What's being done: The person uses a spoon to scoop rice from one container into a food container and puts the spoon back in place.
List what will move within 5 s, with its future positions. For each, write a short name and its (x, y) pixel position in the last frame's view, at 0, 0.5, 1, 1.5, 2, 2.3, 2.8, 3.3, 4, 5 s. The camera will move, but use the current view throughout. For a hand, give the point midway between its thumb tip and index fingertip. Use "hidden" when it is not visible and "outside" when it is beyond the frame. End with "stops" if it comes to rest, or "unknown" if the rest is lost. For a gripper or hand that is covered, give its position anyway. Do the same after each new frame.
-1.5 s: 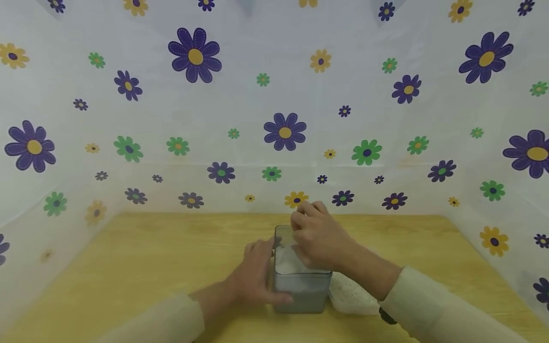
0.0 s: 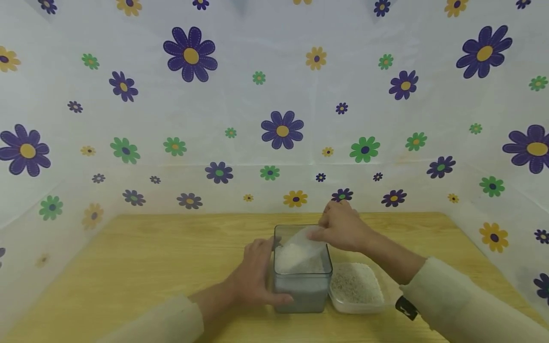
translucent plastic scoop: (301, 246) (318, 229) (355, 225) (383, 253) (389, 262) (384, 258) (358, 227) (331, 219) (299, 245) (297, 251)
right hand: (309, 234) (327, 217) (361, 215) (381, 236) (380, 241) (371, 236) (358, 209) (334, 205) (299, 223) (293, 239)

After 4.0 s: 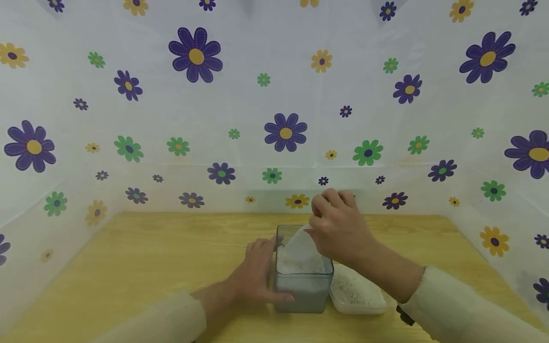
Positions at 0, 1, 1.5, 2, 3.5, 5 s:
translucent plastic scoop: (301, 247) (300, 253) (302, 253) (304, 250) (372, 254) (319, 229)
right hand: (302, 225) (296, 240) (301, 244) (313, 237) (373, 242) (321, 211)

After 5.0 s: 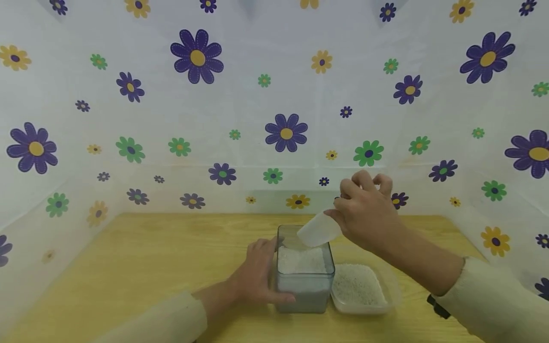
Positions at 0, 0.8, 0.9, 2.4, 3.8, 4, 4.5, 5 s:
translucent plastic scoop: (321, 229) (303, 250) (302, 251) (301, 252) (321, 232) (329, 230) (364, 233) (382, 247)
right hand: (322, 211) (304, 230) (303, 230) (298, 239) (330, 223) (338, 220) (370, 225) (385, 236)

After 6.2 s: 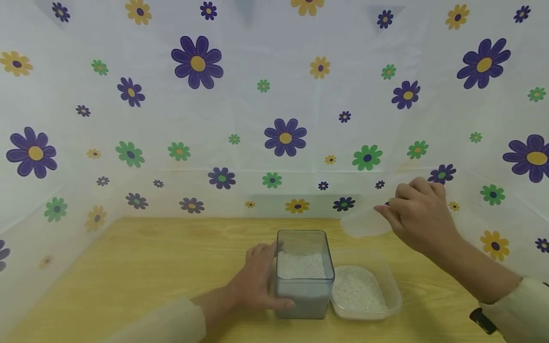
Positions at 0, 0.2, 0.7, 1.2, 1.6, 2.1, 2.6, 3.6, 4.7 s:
translucent plastic scoop: (367, 223) (346, 222) (314, 239) (302, 257) (300, 259) (301, 258) (307, 255) (349, 232) (373, 252)
right hand: (369, 213) (352, 213) (324, 224) (312, 240) (307, 245) (311, 246) (318, 242) (363, 228) (382, 237)

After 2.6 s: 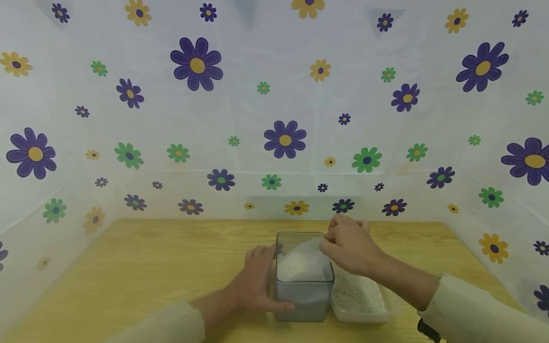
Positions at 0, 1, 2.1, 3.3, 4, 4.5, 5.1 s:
translucent plastic scoop: (306, 257) (348, 234) (372, 254) (297, 256) (294, 260) stops
right hand: (317, 244) (362, 230) (381, 240) (300, 235) (290, 243) (294, 251) (296, 252)

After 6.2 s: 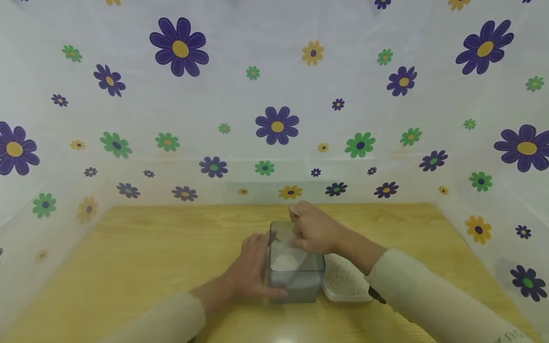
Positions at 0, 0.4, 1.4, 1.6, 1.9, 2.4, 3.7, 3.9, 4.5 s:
translucent plastic scoop: (288, 252) (290, 251) (302, 241) (309, 235) (331, 225) (365, 234) (393, 244) (394, 243) (401, 257)
right hand: (289, 239) (291, 239) (313, 229) (323, 221) (340, 215) (373, 224) (388, 230) (391, 230) (393, 238)

